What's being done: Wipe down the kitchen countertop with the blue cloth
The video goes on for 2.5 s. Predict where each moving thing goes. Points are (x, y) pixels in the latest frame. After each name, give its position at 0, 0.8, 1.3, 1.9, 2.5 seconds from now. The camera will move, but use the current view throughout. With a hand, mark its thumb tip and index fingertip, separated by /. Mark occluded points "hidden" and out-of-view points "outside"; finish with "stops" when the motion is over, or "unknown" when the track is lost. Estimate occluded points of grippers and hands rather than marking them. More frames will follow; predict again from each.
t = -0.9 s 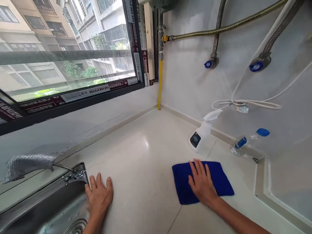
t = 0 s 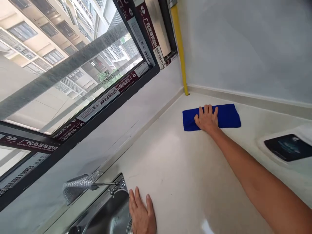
blue cloth: (212, 117) (166, 157) outside (162, 208) (139, 159)
left hand: (145, 195)/(136, 189) (142, 197)/(137, 188) (142, 199)/(137, 188) (133, 209)/(132, 195) (142, 200)/(136, 190)
right hand: (196, 115)/(200, 107) (157, 158)/(156, 146) outside/(179, 226) (155, 203)/(143, 190) (130, 160)/(128, 153)

